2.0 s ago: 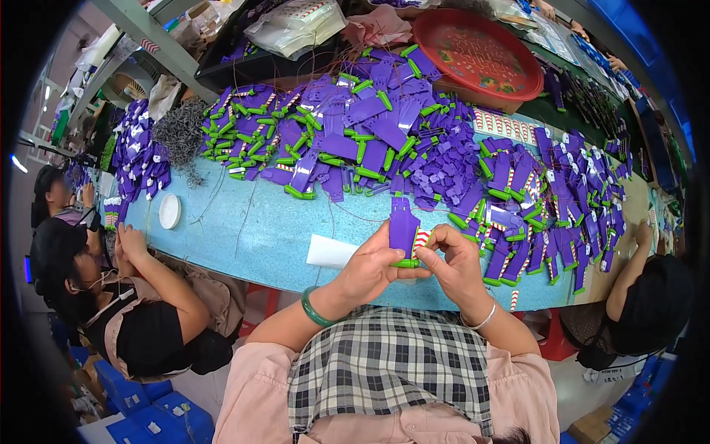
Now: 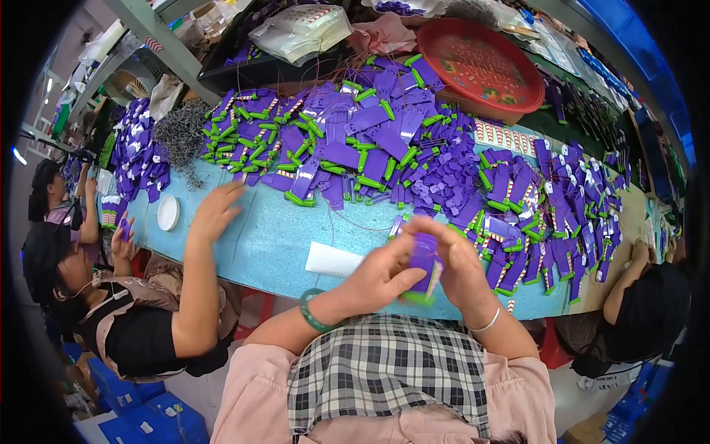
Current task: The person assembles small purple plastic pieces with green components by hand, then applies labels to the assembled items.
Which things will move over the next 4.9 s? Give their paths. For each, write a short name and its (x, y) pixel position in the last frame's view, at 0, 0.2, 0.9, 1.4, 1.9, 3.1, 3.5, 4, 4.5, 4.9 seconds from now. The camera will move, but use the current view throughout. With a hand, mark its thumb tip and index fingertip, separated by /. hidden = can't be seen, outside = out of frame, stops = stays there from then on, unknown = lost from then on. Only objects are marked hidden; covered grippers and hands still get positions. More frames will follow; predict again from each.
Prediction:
purple plastic body with green end: (423, 270) (410, 254) (408, 257) (435, 231) (422, 246) (316, 213) (406, 239) (417, 263) (507, 194) hidden
white sticker backing sheet: (337, 262) (337, 262) (337, 262) (337, 262) (337, 262) (337, 262) (337, 262) (337, 262) (337, 262) (373, 281)
red and white chevron sticker: (435, 275) (421, 260) (438, 241) (447, 230) (429, 243) (333, 214) hidden hidden hidden hidden
small purple cap: hidden hidden hidden hidden hidden hidden (429, 247) (421, 261) hidden hidden
left hand: (424, 272)/(422, 281) (405, 265)/(400, 267) (403, 265)/(406, 262) (384, 218)/(388, 209) (398, 247)/(403, 233) (325, 205)/(327, 196) (408, 243)/(411, 241) (425, 269)/(419, 270) (387, 160)/(395, 146) (357, 155)/(372, 133)
right hand: (437, 253)/(411, 245) (428, 248)/(420, 245) (436, 261)/(434, 264) (434, 249)/(432, 217) (428, 258)/(423, 232) (458, 206)/(459, 202) (438, 246)/(436, 238) (423, 261)/(434, 251) (497, 201)/(503, 190) (411, 295)/(408, 282)

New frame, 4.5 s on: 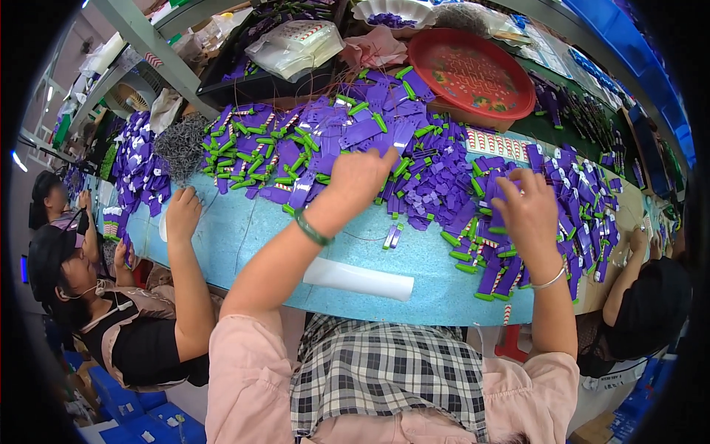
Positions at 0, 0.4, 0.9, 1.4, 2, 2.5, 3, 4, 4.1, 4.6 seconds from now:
white sticker backing sheet: (358, 280) (357, 292) (468, 378) hidden hidden hidden hidden hidden hidden hidden
purple plastic body with green end: hidden (370, 181) (344, 225) (358, 240) (344, 244) (380, 247) (355, 271) (353, 273) (348, 273) (340, 261)
red and white sticker sheet: (497, 145) (497, 145) (497, 145) (497, 145) (495, 146) (432, 253) (408, 273) (393, 279) (391, 281) (383, 303)
red and white chevron sticker: hidden hidden hidden hidden hidden hidden (383, 265) (375, 280) (370, 284) (383, 267)
left hand: (381, 172)/(389, 158) (349, 169)/(364, 148) (344, 218)/(354, 209) (365, 241)/(371, 231) (352, 246)/(357, 238) (387, 245)/(399, 244) (376, 271)/(374, 266) (367, 274)/(374, 276) (363, 274)/(372, 276) (354, 266)/(353, 260)
right hand: (489, 209)/(495, 198) (408, 303)/(405, 291) (469, 399)/(466, 396) (519, 204)/(518, 194) (502, 155)/(501, 155) (442, 271)/(435, 258) (382, 274)/(387, 260) (378, 278)/(379, 266) (371, 280)/(373, 271) (392, 264)/(394, 258)

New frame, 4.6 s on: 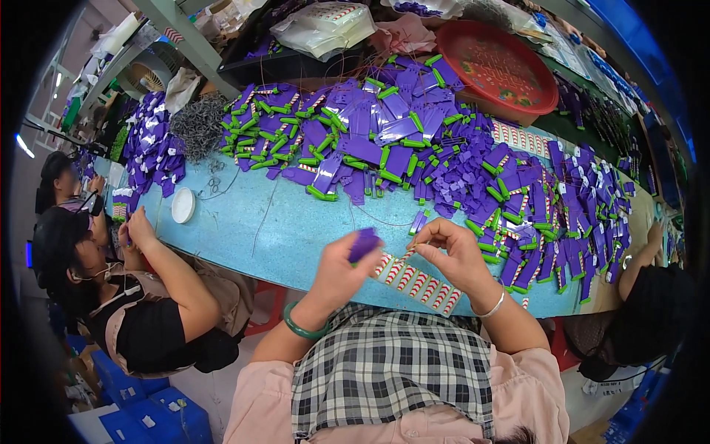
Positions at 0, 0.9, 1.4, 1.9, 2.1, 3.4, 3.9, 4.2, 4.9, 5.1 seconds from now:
purple plastic body with green end: (363, 246) (402, 236) (401, 240) (408, 257) (416, 268) (440, 266) (462, 241) (445, 247) (409, 274) (393, 269)
red and white chevron sticker: (408, 253) (420, 242) (419, 248) (421, 264) (409, 270) hidden (473, 241) (455, 251) hidden hidden
left hand: (378, 251)/(376, 245) (402, 252)/(413, 224) (409, 263)/(417, 233) (408, 254)/(424, 253) (415, 248)/(420, 282) (430, 269)/(429, 261) (416, 231)/(416, 221) (419, 245)/(418, 238) (415, 285)/(412, 275) (399, 277)/(396, 273)
right hand: (418, 250)/(420, 244) (415, 255)/(422, 253) (415, 260)/(424, 258) (411, 265)/(427, 246) (405, 280)/(403, 250) (452, 262)/(456, 252) (464, 258)/(467, 229) (450, 261)/(454, 237) (432, 280)/(430, 259) (433, 254)/(438, 247)

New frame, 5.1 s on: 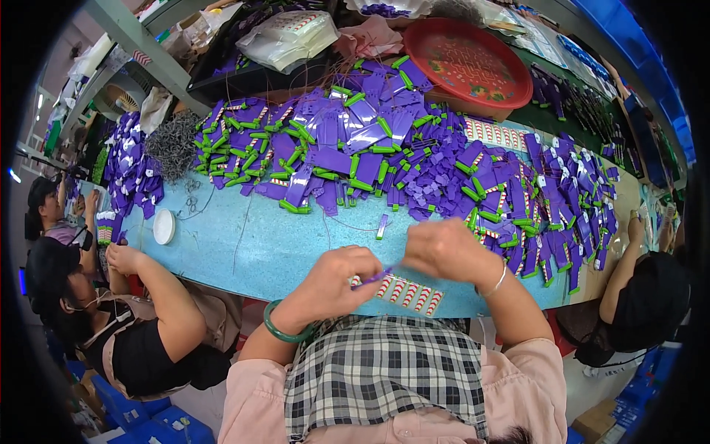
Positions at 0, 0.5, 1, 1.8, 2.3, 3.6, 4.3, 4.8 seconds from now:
purple plastic body with green end: (372, 277) (324, 229) (398, 266) (510, 218) hidden hidden hidden hidden
red and white sticker sheet: (399, 292) (399, 292) (399, 292) (399, 292) (394, 277) (410, 282) stops
purple plastic body with green end: hidden hidden hidden hidden (323, 203) (371, 248) (374, 255) (381, 275)
red and white chevron sticker: hidden hidden hidden hidden (370, 278) (390, 253) (393, 258) (389, 283)
left hand: (378, 285)/(374, 282) (332, 232)/(339, 228) (408, 273)/(401, 267) (341, 184)/(346, 166) (323, 198)/(325, 175) (373, 259)/(380, 234) (388, 273)/(392, 248) (375, 261)/(398, 278)
right hand: (411, 260)/(417, 252) (423, 225)/(423, 217) (409, 261)/(419, 259) (508, 190)/(511, 189) (405, 282)/(398, 264) (386, 266)/(393, 263) (390, 269)/(400, 269) (378, 289)/(386, 250)

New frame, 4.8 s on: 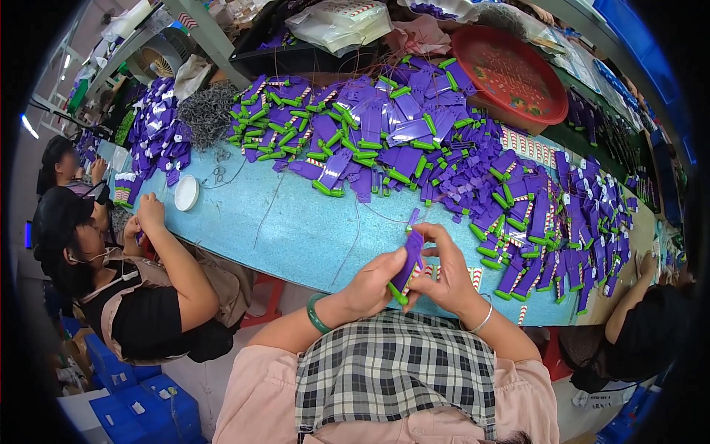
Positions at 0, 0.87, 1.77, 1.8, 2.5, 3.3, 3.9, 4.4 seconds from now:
purple plastic body with green end: (406, 266) (428, 274) (457, 239) (455, 243) (449, 250) (416, 274) (392, 214) (434, 255)
red and white chevron sticker: (414, 275) hidden (470, 237) (468, 240) (460, 250) hidden hidden hidden
small purple insert with green tip: hidden hidden (416, 223) (420, 227) (423, 239) hidden hidden hidden
left hand: (403, 252)/(422, 272) (411, 286)/(419, 285) (415, 229)/(407, 219) (417, 235)/(410, 225) (420, 250)/(421, 236) (418, 281)/(418, 274) (396, 221)/(402, 215) (441, 268)/(433, 259)
right hand: (402, 280)/(413, 242) (425, 252)/(433, 264) (458, 254)/(456, 233) (457, 257)/(454, 235) (452, 260)/(457, 240) (438, 276)/(444, 269) (472, 218)/(476, 214) (445, 256)/(455, 253)

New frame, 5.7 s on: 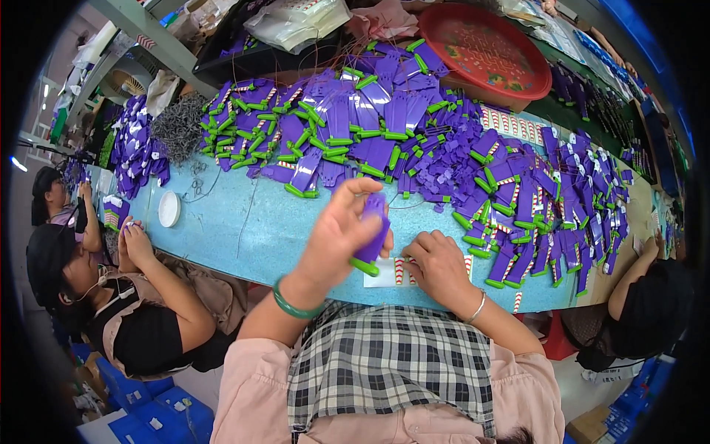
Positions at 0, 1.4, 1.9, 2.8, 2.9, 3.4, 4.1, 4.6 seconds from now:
red and white sticker sheet: (413, 272) (429, 269) stops
purple plastic body with green end: (372, 235) (392, 232) (394, 236) (413, 273) (414, 277) (415, 265) (472, 218) (450, 240)
red and white chevron sticker: (399, 271) (414, 241) (411, 247) (399, 279) (414, 286) hidden hidden (464, 245)
left hand: (372, 213)/(384, 192) (395, 248)/(404, 220) (403, 261)/(410, 229) (414, 252)/(426, 287) (420, 261)/(422, 272) (401, 279)/(403, 284) (439, 226)/(441, 218) (423, 236)/(426, 221)
right hand: (408, 266)/(408, 258) (409, 254)/(416, 249) (410, 257)/(419, 254) (411, 266)/(397, 251) (433, 249)/(402, 234) (418, 241)/(427, 255) (468, 234)/(467, 219) (456, 255)/(458, 231)

